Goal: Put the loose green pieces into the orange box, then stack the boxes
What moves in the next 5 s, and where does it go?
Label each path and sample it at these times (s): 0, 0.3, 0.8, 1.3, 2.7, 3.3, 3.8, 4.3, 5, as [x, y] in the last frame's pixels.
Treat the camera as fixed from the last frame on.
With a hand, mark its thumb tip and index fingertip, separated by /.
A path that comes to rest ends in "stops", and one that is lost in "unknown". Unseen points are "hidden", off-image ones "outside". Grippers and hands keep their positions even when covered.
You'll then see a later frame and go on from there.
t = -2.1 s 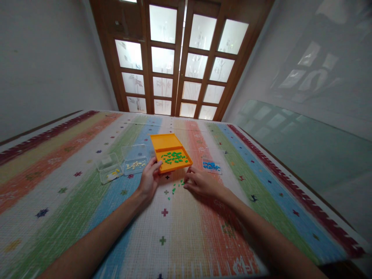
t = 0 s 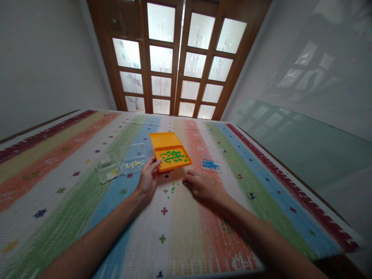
orange hinged box: [170, 152] [170, 152] [172, 154] [179, 154] [178, 154] [175, 152] stops
left hand: [163, 160]/[163, 156] [162, 160]/[163, 156] [167, 163]/[167, 158] [173, 167]/[174, 161] [169, 163]/[172, 158] [167, 161]/[168, 156] [163, 159]/[165, 155] [164, 159]/[165, 156] [168, 162]/[169, 157]
right hand: [187, 184]/[184, 187] [187, 184]/[184, 186] [183, 166]/[181, 168] [173, 164]/[169, 166] [181, 163]/[170, 160] [180, 183]/[183, 186] [179, 184]/[176, 187] [178, 184]/[175, 186] [180, 162]/[177, 165]

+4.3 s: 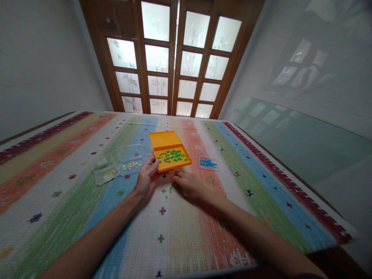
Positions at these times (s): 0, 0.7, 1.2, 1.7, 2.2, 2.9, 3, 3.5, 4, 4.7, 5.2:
right hand: [176, 184]/[173, 185] [177, 161]/[174, 165] [176, 162]/[172, 163] [186, 168]/[184, 173] [171, 190]/[169, 189] [175, 187]/[172, 189] [175, 186]/[172, 188] [174, 188]/[173, 189] [179, 184]/[181, 185] [183, 187]/[180, 189] [178, 189]/[175, 192]

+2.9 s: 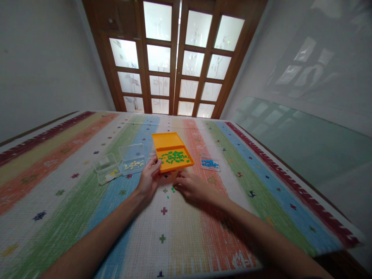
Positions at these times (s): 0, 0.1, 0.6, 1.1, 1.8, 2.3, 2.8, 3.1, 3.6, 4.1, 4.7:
small green pieces: [173, 189] [173, 189] [173, 189] [173, 189] [173, 189] [173, 189] [173, 190] [176, 189] [180, 187] [184, 185] hidden
right hand: [176, 187]/[174, 189] [176, 187]/[174, 188] [175, 188]/[175, 189] [180, 184]/[182, 185] [185, 188]/[182, 190] [180, 189]/[176, 192] [173, 190]/[174, 191] [178, 189]/[175, 190] [188, 184]/[184, 186] [188, 186]/[186, 186] [184, 187]/[183, 189]

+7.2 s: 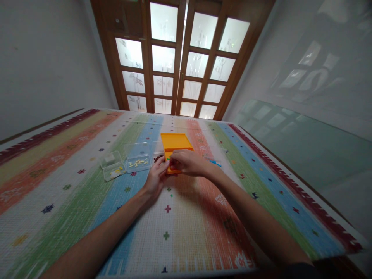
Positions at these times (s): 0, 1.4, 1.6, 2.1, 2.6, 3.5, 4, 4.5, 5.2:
orange hinged box: [177, 152] [176, 152] [176, 153] [178, 152] [179, 153] [180, 153] [186, 157] [192, 151] [189, 153]
single green piece: [171, 195] [171, 195] [171, 195] [172, 195] [176, 184] [185, 164] hidden hidden hidden
left hand: [172, 161]/[172, 158] [171, 160]/[171, 157] [171, 160]/[171, 157] [170, 160]/[170, 157] [171, 160]/[171, 156] [173, 163]/[173, 158] [178, 167]/[179, 160] [174, 167]/[175, 175] [178, 174]/[172, 185]
right hand: [172, 168]/[173, 168] [180, 160]/[172, 165] [185, 160]/[178, 166] [172, 198]/[175, 196] [177, 201]/[176, 201] [188, 165]/[186, 167] [192, 179]/[188, 181] [194, 169]/[189, 170] [189, 167]/[187, 170]

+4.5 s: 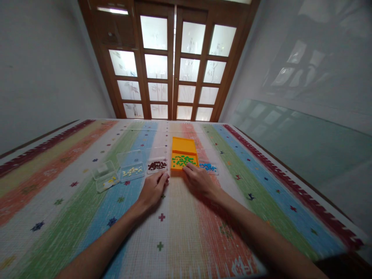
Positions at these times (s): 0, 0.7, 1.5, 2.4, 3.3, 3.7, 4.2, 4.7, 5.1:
orange hinged box: [185, 156] [183, 158] [184, 157] [183, 158] [185, 165] [183, 167] [184, 163] stops
left hand: [167, 174]/[169, 181] [172, 180]/[166, 192] [172, 182]/[166, 193] [175, 185]/[178, 178] [172, 182]/[176, 178] [167, 179]/[169, 174] [170, 183]/[175, 172] [169, 180]/[172, 176] [168, 181]/[175, 175]
right hand: [188, 174]/[184, 175] [184, 172]/[183, 175] [209, 170]/[220, 147] [182, 149]/[183, 146] [190, 155]/[190, 155] [189, 178]/[189, 175] [190, 173]/[189, 175] [195, 173]/[194, 168] [217, 158]/[220, 155]

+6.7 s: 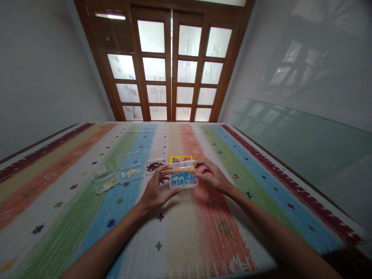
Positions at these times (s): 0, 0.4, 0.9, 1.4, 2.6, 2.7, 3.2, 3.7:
clear box of blue pieces: [183, 177] [180, 176] [180, 177] [181, 175] [181, 161] stops
clear box of brown pieces: [155, 167] [155, 167] [155, 167] [155, 167] [156, 167] [156, 166] [156, 166] [158, 160]
left hand: [178, 191]/[169, 165] [177, 188]/[170, 173] [177, 188]/[171, 177] [176, 187]/[171, 175] [153, 173]/[155, 175] [153, 173]/[154, 175] [151, 172]/[154, 175] [151, 168]/[156, 168]
right hand: [195, 175]/[193, 166] [186, 185]/[180, 173] [189, 186]/[180, 183] [184, 186]/[182, 164] [184, 168]/[183, 153] [184, 168]/[183, 154] [184, 169]/[184, 152] [183, 171]/[184, 147]

